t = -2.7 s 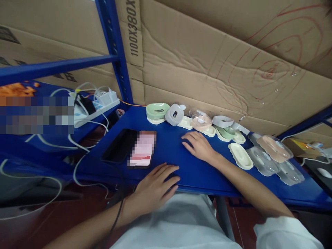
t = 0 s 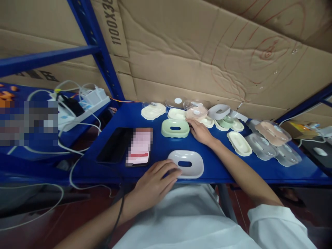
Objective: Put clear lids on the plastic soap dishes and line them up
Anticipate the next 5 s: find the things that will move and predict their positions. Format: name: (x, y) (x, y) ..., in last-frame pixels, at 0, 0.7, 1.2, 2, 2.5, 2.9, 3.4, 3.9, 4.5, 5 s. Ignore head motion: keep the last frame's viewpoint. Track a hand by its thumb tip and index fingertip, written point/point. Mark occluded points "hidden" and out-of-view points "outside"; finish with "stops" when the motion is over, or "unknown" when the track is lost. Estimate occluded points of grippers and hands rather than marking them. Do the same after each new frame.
gray slotted soap dish insert: (186, 164) (186, 164) (186, 164) (184, 154) (187, 156) (183, 157) (184, 161) stops
cream soap dish base: (177, 114) (183, 120) (192, 127) (215, 156) (190, 167) (182, 162) (185, 165) stops
clear lid with white sticker: (177, 102) (177, 102) (177, 102) (177, 102) (177, 102) (177, 102) (177, 102) (176, 103) (187, 115) (188, 138)
left hand: (174, 178)/(182, 174) (174, 178)/(182, 174) (171, 175)/(181, 168) (172, 167)/(179, 161) (176, 174)/(185, 164) (174, 173)/(185, 165) (175, 176)/(185, 167) (176, 179)/(184, 175) (175, 178)/(183, 172) (175, 178)/(181, 171)
right hand: (192, 129)/(185, 119) (189, 126)/(191, 126) (195, 139)/(197, 139) (219, 164)/(217, 159) (196, 173)/(193, 155) (198, 169)/(192, 158) (210, 120)/(210, 112) (181, 110)/(176, 104) (191, 116)/(188, 114) (194, 143)/(187, 137)

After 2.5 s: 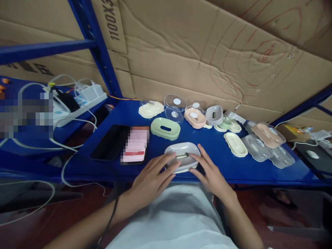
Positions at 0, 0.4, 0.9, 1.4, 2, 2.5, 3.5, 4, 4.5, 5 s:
gray slotted soap dish insert: (183, 155) (178, 156) (179, 160) (179, 160) (179, 160) (179, 160) (181, 163) (186, 165) (189, 165) (191, 167)
cream soap dish base: (184, 165) (177, 160) (180, 164) (180, 164) (180, 164) (180, 164) hidden hidden hidden hidden
clear lid with white sticker: (176, 102) (176, 102) (176, 102) (174, 102) (184, 115) (185, 137) (182, 158) (184, 161) (188, 162) (190, 164)
left hand: (171, 173)/(180, 164) (170, 172)/(181, 164) (170, 175)/(181, 166) (171, 178)/(179, 174) (171, 177)/(178, 171) (171, 177)/(176, 170) (172, 174)/(173, 158) (171, 175)/(174, 161) (173, 176)/(173, 160) (175, 179)/(179, 162)
right hand: (192, 172)/(190, 154) (194, 169)/(188, 157) (207, 120)/(207, 112) (178, 109)/(174, 103) (188, 115)/(185, 113) (190, 143)/(184, 136) (183, 178)/(175, 159) (185, 185)/(179, 159) (190, 182)/(186, 159) (194, 182)/(191, 158)

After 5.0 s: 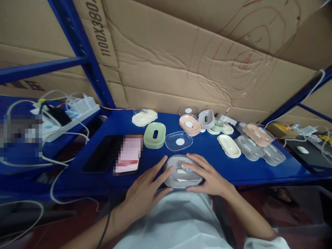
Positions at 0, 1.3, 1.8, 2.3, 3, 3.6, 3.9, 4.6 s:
gray slotted soap dish insert: (182, 172) (257, 146) (283, 149) (280, 150) stops
green slotted soap dish insert: (155, 135) (155, 135) (155, 135) (155, 135) (155, 135) (156, 134) (160, 142) (170, 152)
clear lid with white sticker: (183, 169) (258, 143) (283, 146) (280, 148) stops
clear lid with white sticker: (179, 141) (179, 141) (179, 141) (179, 141) (189, 152) (195, 154) stops
clear lid with white sticker: (189, 124) (189, 124) (189, 124) (189, 124) (189, 124) (184, 125) (165, 130) (165, 130)
left hand: (170, 186)/(173, 168) (166, 182)/(171, 174) (166, 181)/(170, 175) (166, 182)/(171, 176) (165, 179)/(173, 163) (175, 164)/(174, 145) (173, 163)/(173, 149) (168, 163)/(173, 157)
right hand: (189, 188)/(185, 163) (244, 158)/(262, 143) (281, 147)/(298, 153) unknown

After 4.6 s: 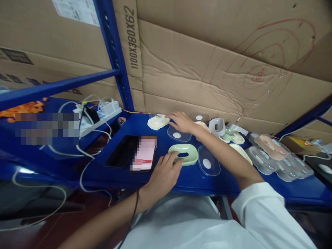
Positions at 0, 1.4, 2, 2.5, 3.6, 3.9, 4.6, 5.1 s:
green slotted soap dish insert: (184, 154) (184, 155) (186, 152) (188, 154) (198, 170) (195, 166) (193, 168) (191, 165)
cream soap dish base: (158, 122) (231, 175) (215, 158) (199, 171) (196, 171) (194, 170) (192, 173) (190, 170)
clear lid with white sticker: (209, 160) (209, 160) (209, 160) (209, 160) (209, 160) (209, 160) (209, 160) (193, 146)
left hand: (179, 166)/(183, 161) (180, 167)/(183, 161) (177, 167)/(183, 159) (180, 168)/(185, 163) (189, 183)/(195, 172) (187, 177)/(191, 164) (189, 181)/(189, 171) (187, 177)/(188, 173)
right hand: (170, 124)/(166, 119) (241, 192)/(232, 185) (215, 176)/(207, 168) (203, 189)/(193, 180) (207, 187)/(204, 174) (204, 183)/(200, 170) (200, 187)/(196, 174) (207, 165)/(201, 154)

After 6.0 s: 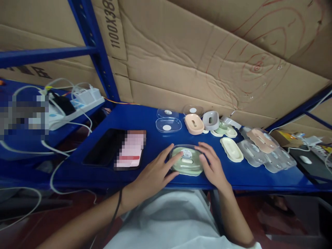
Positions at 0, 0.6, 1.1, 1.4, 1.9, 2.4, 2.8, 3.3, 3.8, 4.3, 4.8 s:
green slotted soap dish insert: (186, 161) (185, 160) (185, 160) (184, 160) (142, 110) (144, 118) stops
clear lid with white sticker: (187, 155) (185, 156) (184, 156) (184, 156) (142, 105) (143, 114) stops
clear lid with white sticker: (169, 125) (169, 125) (169, 125) (169, 125) (169, 125) (163, 126) (176, 145) (173, 151) (172, 151) (170, 145) (163, 145)
pink slotted soap dish insert: (194, 124) (194, 124) (194, 124) (194, 124) (194, 124) (194, 124) (193, 125) (176, 129) stops
gray slotted soap dish insert: (211, 120) (211, 120) (211, 120) (211, 120) (211, 120) (211, 120) (211, 120) (211, 120) (211, 120) (201, 127) (197, 147)
cream soap dish base: (205, 131) (205, 131) (205, 131) (205, 131) (205, 131) (205, 131) (205, 131) (205, 131) (194, 132) (195, 153) (195, 153)
left hand: (176, 172)/(182, 155) (175, 170)/(182, 155) (177, 171)/(181, 155) (177, 170)/(180, 153) (176, 178)/(184, 172) (178, 178)/(179, 176) (174, 168)/(181, 155) (174, 168)/(175, 166) (173, 167)/(174, 166) (167, 163)/(174, 158) (170, 167)/(181, 162)
right hand: (200, 158)/(195, 148) (189, 175)/(188, 156) (188, 177)/(186, 155) (189, 176)/(187, 155) (146, 120)/(147, 104) (159, 126)/(161, 116) (191, 132)/(189, 126) (187, 136)/(183, 128) (193, 139)/(190, 135) (199, 133)/(200, 127) (210, 157)/(203, 150)

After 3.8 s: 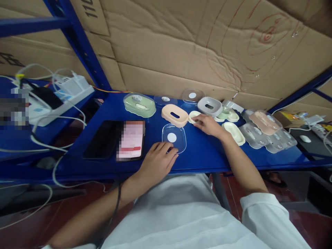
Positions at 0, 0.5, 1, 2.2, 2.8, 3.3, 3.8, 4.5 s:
clear lid with white sticker: (174, 138) (172, 133) (164, 133) (164, 133) (164, 133) (166, 128) (180, 141) (186, 140)
pink slotted soap dish insert: (175, 115) (175, 115) (175, 115) (175, 115) (187, 113) stops
gray slotted soap dish insert: (210, 107) (202, 113) (199, 133) (186, 145) stops
cream soap dish base: (196, 118) (199, 139) (199, 139) (186, 156) (187, 149) (188, 153) stops
left hand: (176, 154)/(177, 153) (169, 151)/(176, 145) (172, 154)/(183, 149) (180, 159)/(181, 155) (175, 154)/(180, 148) (158, 144)/(170, 141) (159, 144)/(168, 137) (179, 156)/(181, 145)
right hand: (195, 125)/(191, 121) (201, 119)/(200, 113) (213, 143)/(205, 136) (192, 154)/(183, 148) (191, 122)/(189, 117) (187, 134)/(184, 118) (187, 152)/(181, 130) (193, 156)/(188, 136)

